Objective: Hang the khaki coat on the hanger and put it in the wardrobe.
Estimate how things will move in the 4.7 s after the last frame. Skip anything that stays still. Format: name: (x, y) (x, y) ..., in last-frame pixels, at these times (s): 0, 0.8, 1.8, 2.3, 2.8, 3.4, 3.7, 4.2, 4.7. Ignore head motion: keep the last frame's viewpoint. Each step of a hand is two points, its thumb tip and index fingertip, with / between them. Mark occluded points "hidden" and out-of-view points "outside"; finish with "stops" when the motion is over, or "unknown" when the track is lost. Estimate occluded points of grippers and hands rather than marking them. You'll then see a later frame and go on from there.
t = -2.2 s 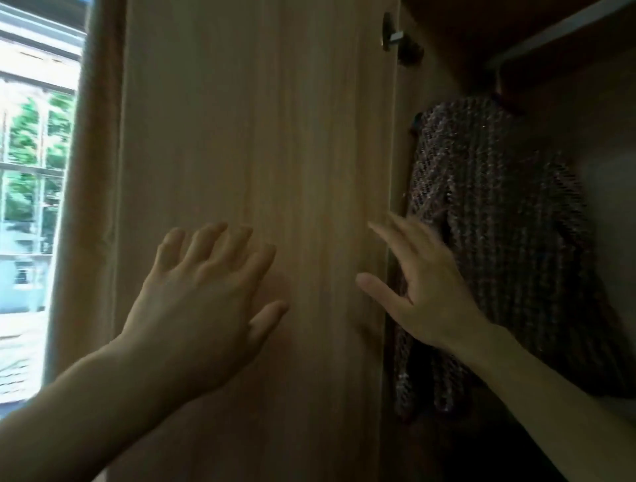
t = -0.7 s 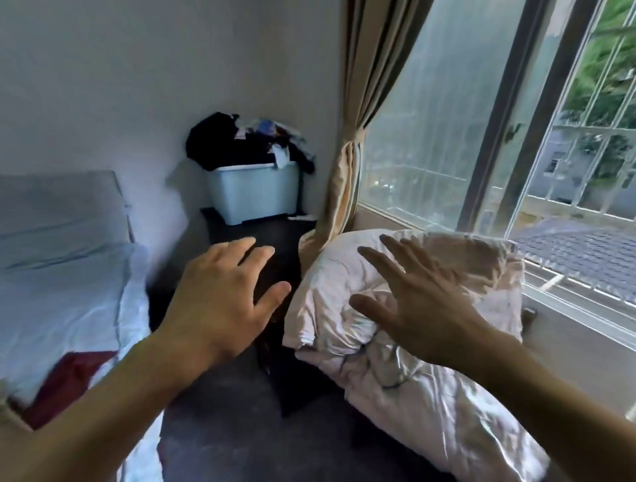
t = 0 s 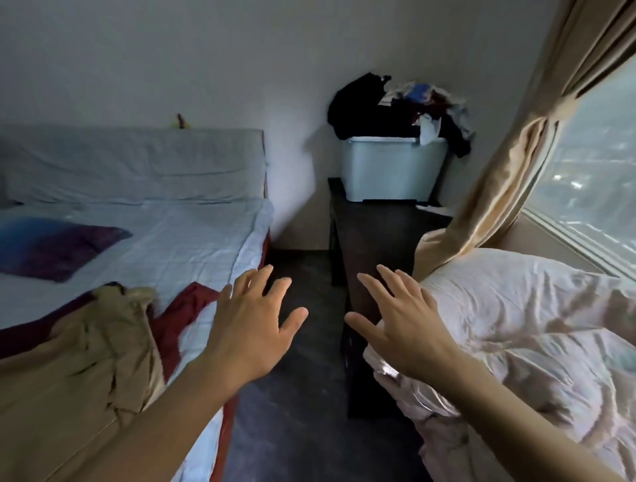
khaki coat: (70, 383) (70, 383) (70, 383) (70, 383) outside (12, 396) (12, 393) (18, 393) (31, 393)
pink wire hanger: hidden hidden outside outside outside outside (89, 474) (91, 474) (101, 479)
left hand: (302, 306)/(287, 276) (192, 272)/(184, 266) (33, 368)/(0, 374) outside outside outside outside/(14, 472) outside outside
right hand: (347, 311)/(359, 270) (201, 248)/(208, 227) (78, 309)/(64, 294) (74, 387)/(60, 378) (119, 416)/(110, 410) (132, 423)/(120, 415) (134, 425)/(119, 414) (144, 407)/(124, 410) (144, 413)/(127, 412)

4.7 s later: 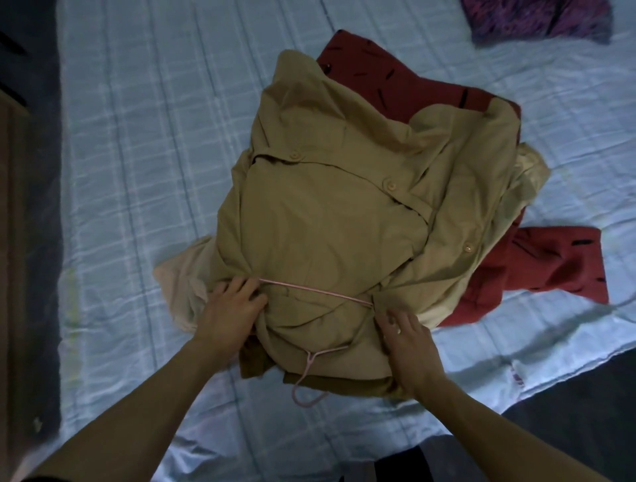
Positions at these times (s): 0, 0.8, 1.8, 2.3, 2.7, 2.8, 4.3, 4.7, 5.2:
khaki coat: (358, 224) (352, 226) (505, 86) outside outside outside (618, 76) outside outside
pink wire hanger: (311, 354) (331, 340) hidden hidden hidden hidden hidden hidden hidden
left hand: (245, 331)/(255, 312) (254, 309)/(258, 298) outside unknown
right hand: (390, 349)/(381, 320) (402, 342)/(384, 306) unknown

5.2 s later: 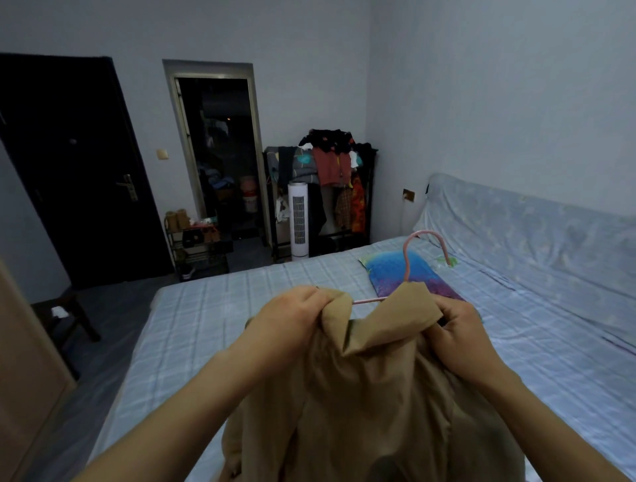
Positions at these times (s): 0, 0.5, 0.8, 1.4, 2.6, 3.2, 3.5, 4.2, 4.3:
khaki coat: (368, 407) (380, 413) (363, 402) (360, 410) (340, 404) (342, 410) (349, 410) (337, 406) (334, 407)
pink wire hanger: (405, 279) (399, 284) (353, 268) (357, 280) (370, 276) (361, 281) (356, 280) (350, 280) (346, 280)
left hand: (324, 310)/(339, 291) (341, 307)/(348, 306) (307, 291)/(311, 284) (306, 313)/(313, 300) (239, 305)/(237, 316) (322, 334)/(323, 342) (333, 338)/(333, 348) (265, 310)/(274, 308) (273, 308)/(276, 305)
right hand: (414, 308)/(402, 309) (418, 316)/(410, 320) (444, 323)/(426, 309) (413, 316)/(424, 325) (414, 317)/(426, 331) (405, 338)/(406, 340) (402, 341)/(398, 336) (400, 323)/(398, 325) (398, 323)/(398, 327)

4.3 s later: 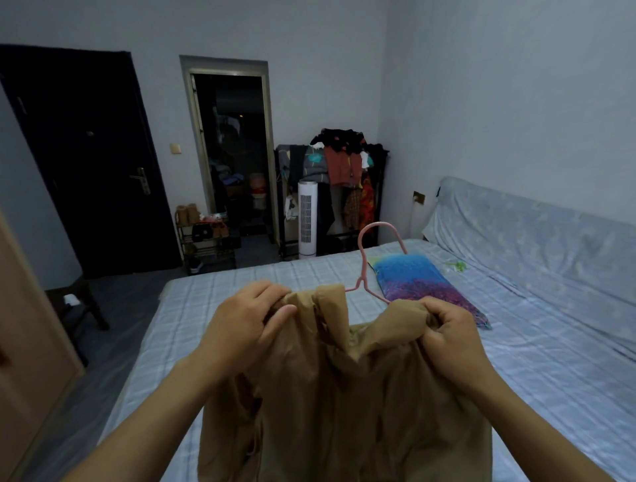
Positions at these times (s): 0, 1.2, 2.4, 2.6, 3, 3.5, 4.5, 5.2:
khaki coat: (348, 403) (273, 407) outside hidden hidden hidden hidden hidden
pink wire hanger: (363, 278) (289, 264) hidden hidden hidden hidden hidden hidden
left hand: (291, 302)/(292, 300) (203, 302)/(211, 295) unknown
right hand: (412, 323)/(413, 327) (333, 294)/(334, 291) (78, 428)/(55, 421) outside unknown

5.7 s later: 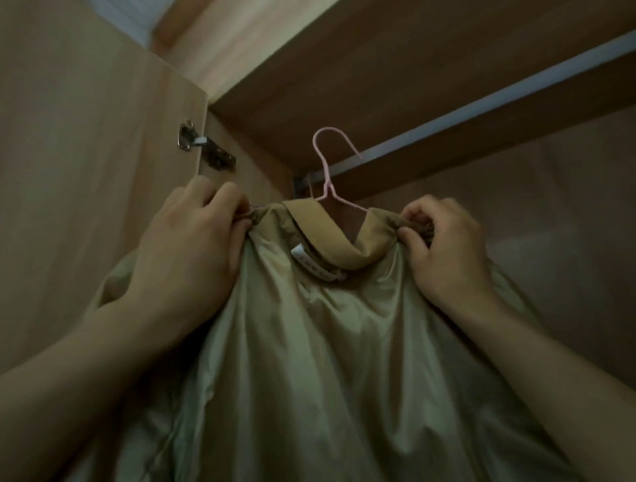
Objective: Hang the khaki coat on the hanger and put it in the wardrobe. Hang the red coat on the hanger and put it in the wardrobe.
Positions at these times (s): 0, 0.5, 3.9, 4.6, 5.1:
khaki coat: (323, 363) (302, 303) (306, 350) (302, 414) (302, 414)
pink wire hanger: (328, 187) (310, 174) (317, 187) (317, 187) hidden
left hand: (246, 216)/(239, 210) (249, 196)/(252, 185) (277, 381)/(273, 320) (180, 435)/(182, 334) unknown
right hand: (400, 229)/(400, 222) (358, 209)/(359, 206) (366, 334)/(379, 309) (322, 347)/(339, 296) unknown

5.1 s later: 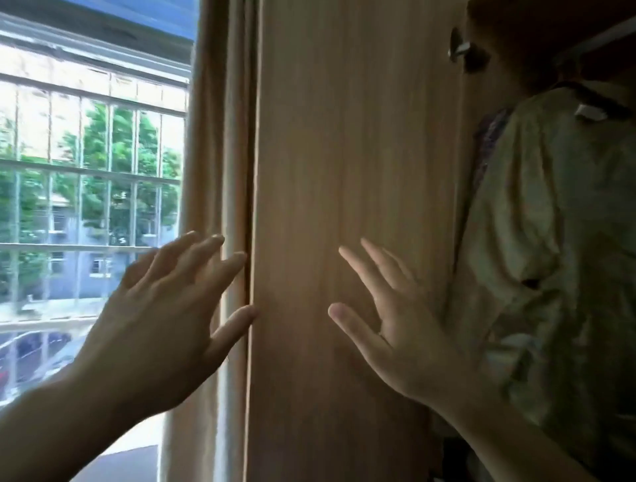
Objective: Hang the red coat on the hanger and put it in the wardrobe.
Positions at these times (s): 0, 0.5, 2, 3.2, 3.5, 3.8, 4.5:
left hand: (255, 313)/(240, 268) outside unknown
right hand: (335, 304)/(343, 243) outside unknown

